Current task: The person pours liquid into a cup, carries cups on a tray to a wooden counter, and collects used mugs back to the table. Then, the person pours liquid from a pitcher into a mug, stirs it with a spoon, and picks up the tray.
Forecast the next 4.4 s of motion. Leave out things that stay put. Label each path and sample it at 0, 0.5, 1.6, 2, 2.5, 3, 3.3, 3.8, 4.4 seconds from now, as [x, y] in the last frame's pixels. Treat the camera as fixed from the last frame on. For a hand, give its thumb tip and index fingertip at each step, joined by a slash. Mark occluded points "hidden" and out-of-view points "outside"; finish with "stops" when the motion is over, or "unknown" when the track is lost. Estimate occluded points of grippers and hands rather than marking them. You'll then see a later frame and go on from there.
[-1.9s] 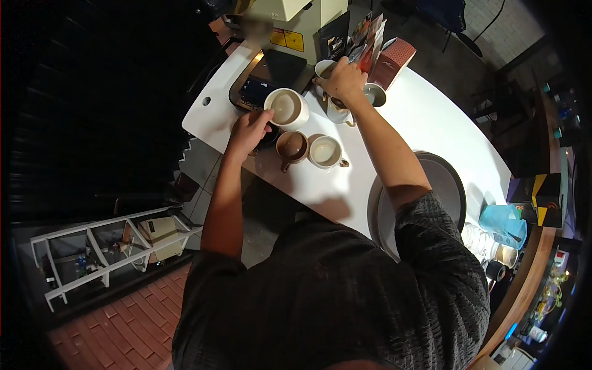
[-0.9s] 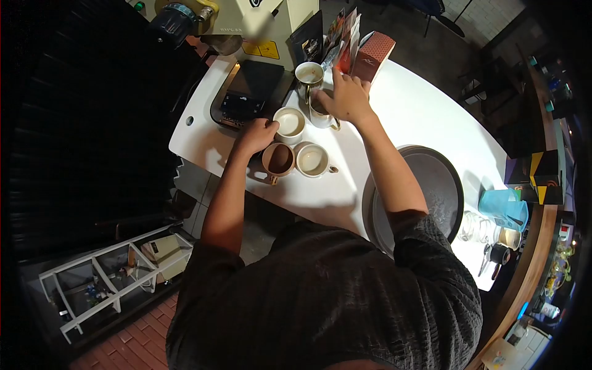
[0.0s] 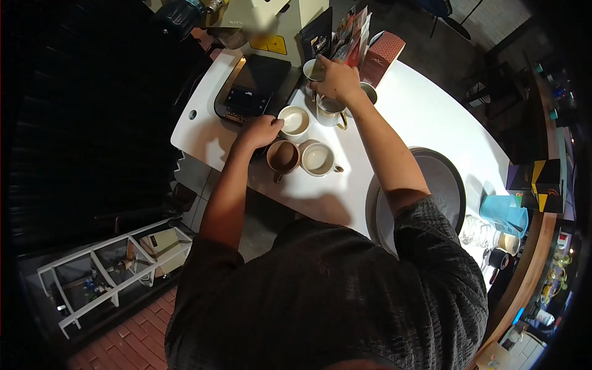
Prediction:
white mug with gold handle: [330, 109] [330, 109] [312, 93] stops
wide white mug with grey interior: [367, 94] [367, 94] [367, 94] [358, 101] [351, 96] stops
cream cup with brown handle: [317, 158] [317, 158] [317, 158] [317, 158] [317, 158] [318, 160] [323, 154] [330, 140] [326, 130]
left hand: [282, 122]/[275, 129] [284, 122]/[272, 125] [266, 137]/[258, 128] [266, 147]/[257, 137] [272, 158]/[263, 149] [271, 165]/[265, 155] [275, 162]/[271, 155] [273, 167]/[269, 161] [268, 171]/[264, 175]
right hand: [311, 85]/[322, 57] [302, 73]/[336, 57] [313, 108]/[313, 75] [347, 108]/[358, 77] [354, 105]/[370, 85] [331, 178]/[340, 165] [341, 168]/[344, 161] [346, 154]/[350, 149] [338, 147]/[345, 142]

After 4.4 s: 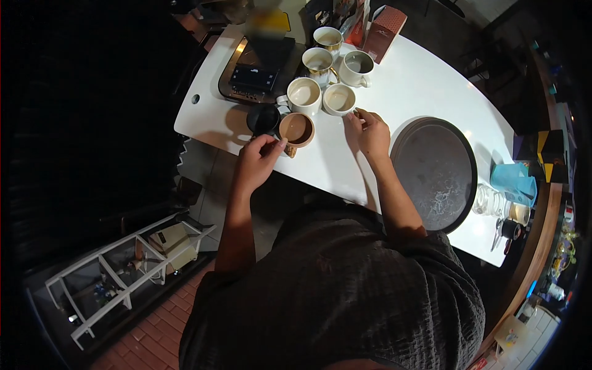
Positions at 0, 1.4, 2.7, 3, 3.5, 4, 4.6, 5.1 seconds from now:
round dark serving tray: [430, 175] [430, 194] [260, 347] [257, 342] [252, 350] [252, 345] stops
left hand: [283, 142]/[279, 148] [377, 207]/[369, 202] [281, 362]/[283, 357] [280, 355]/[284, 351] [272, 362]/[274, 361] [259, 362]/[255, 362] [267, 332]/[259, 325] [383, 282]/[380, 273]
right hand: [352, 116]/[358, 112] [469, 194]/[482, 181] [236, 341]/[230, 339] [233, 339]/[227, 336] [233, 346]/[224, 344] [222, 313]/[216, 314] [308, 300]/[310, 295] [427, 278]/[427, 276]

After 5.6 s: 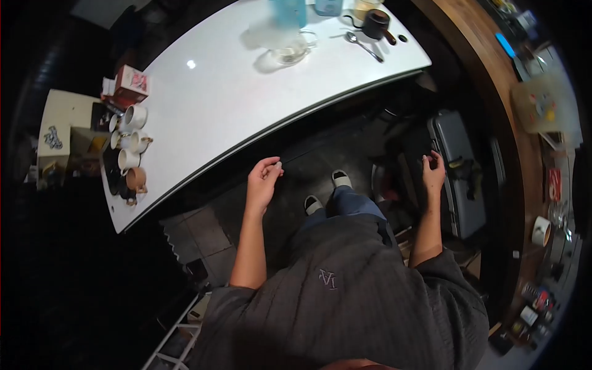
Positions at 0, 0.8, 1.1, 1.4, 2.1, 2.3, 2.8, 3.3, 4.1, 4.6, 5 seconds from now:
clear glass coffee server: [288, 52] [288, 52] [288, 52] [288, 52] [288, 52] [288, 52] [288, 52] [288, 52] [288, 52] [302, 48] [312, 50]
left hand: [278, 165]/[279, 159] [352, 140]/[347, 134] [355, 141]/[348, 135] [359, 142]/[352, 135] [328, 136]/[325, 128] [324, 139]/[322, 132] [318, 131]/[317, 125] [316, 132]/[312, 127] [229, 84]/[231, 82] [211, 82]/[215, 81] [213, 90]/[217, 91]
right hand: [425, 155]/[432, 150] [474, 143]/[466, 152] [477, 139]/[471, 147] [477, 139]/[473, 146] [449, 148]/[455, 144] [446, 156]/[451, 153] [443, 155]/[447, 151] [429, 94]/[428, 87] [323, 43]/[325, 35] [317, 39]/[319, 36] [326, 36]/[330, 26]

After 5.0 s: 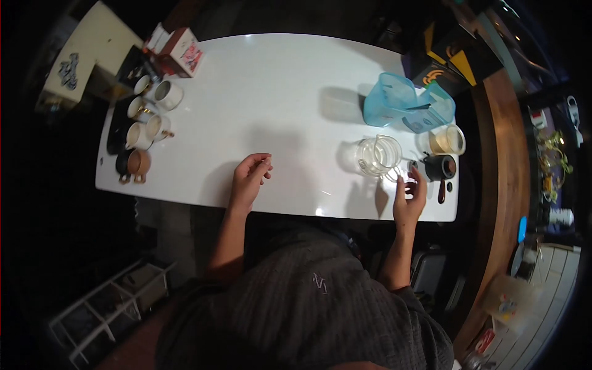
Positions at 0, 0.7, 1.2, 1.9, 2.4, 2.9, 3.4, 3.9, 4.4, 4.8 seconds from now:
white mug with gold handle: [140, 109] [140, 109] [137, 109] [136, 109] [149, 122] [242, 156] [256, 158] [256, 157] [248, 152] [213, 137]
left hand: [268, 160]/[271, 158] [175, 180]/[178, 174] [137, 119]/[124, 106] [139, 116]/[128, 104] [144, 136]/[136, 106] [235, 173]/[247, 139] [256, 177]/[261, 142] [256, 178]/[259, 140] [246, 171]/[250, 134] [210, 155]/[212, 121]
right hand: [400, 178]/[411, 169] [335, 166]/[334, 164] [247, 152]/[248, 150] [235, 144]/[240, 142] [239, 151]/[243, 148] [304, 186]/[308, 180] [335, 190]/[337, 182] [336, 191]/[338, 183] [326, 189]/[328, 181] [289, 176]/[292, 169]

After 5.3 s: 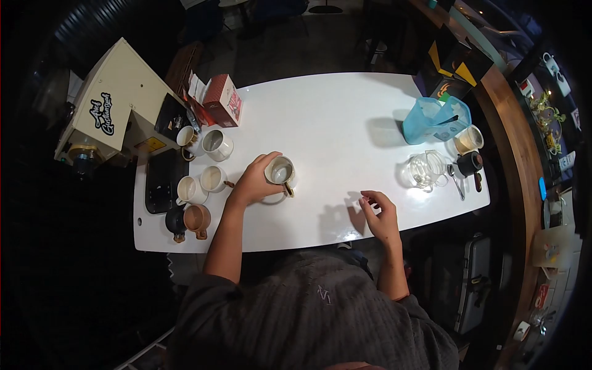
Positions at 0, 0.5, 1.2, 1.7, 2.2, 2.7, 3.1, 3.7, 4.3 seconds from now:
white mug with gold handle: [280, 172] [282, 170] [325, 198] [354, 360] outside outside outside outside outside
left hand: [283, 187]/[280, 155] [289, 200]/[276, 186] [317, 214]/[314, 220] [344, 355]/[340, 351] outside outside outside outside outside
right hand: [363, 201]/[364, 194] [378, 200]/[378, 194] [395, 250]/[399, 244] outside/[368, 359] outside outside outside unknown

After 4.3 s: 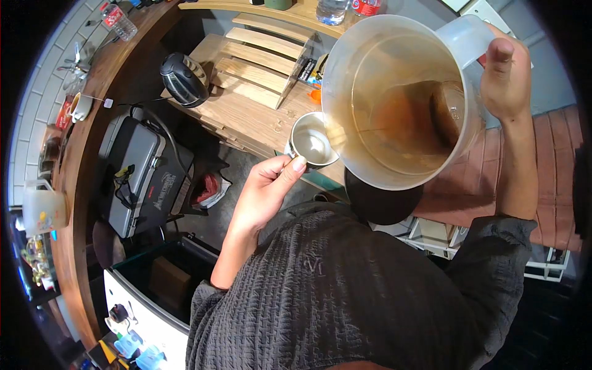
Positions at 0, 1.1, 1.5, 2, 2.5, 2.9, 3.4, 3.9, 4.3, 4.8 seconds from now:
white mug with gold handle: [314, 140] [303, 139] [303, 143] [306, 149] [303, 155] [302, 162] [300, 165] [301, 162] stops
large translucent plastic pitcher: [400, 104] [375, 92] [373, 96] [376, 103] [375, 108] [373, 112] [365, 122] [368, 116] stops
left hand: [301, 162]/[305, 178] [290, 162]/[296, 179] [289, 165]/[294, 185] [290, 172]/[300, 186] [288, 177]/[288, 196] [287, 182]/[287, 207] [286, 186]/[287, 212] [283, 183]/[286, 208] [288, 187]/[289, 208] [292, 195]/[295, 203]
right hand: [504, 51]/[465, 35] [438, 16]/[428, 15] [437, 19]/[428, 15] [439, 28]/[428, 22] [442, 34]/[429, 24] [438, 37]/[419, 19] [388, 59]/[435, 61] [416, 38]/[436, 51] [393, 45]/[432, 52] [404, 43]/[440, 52]

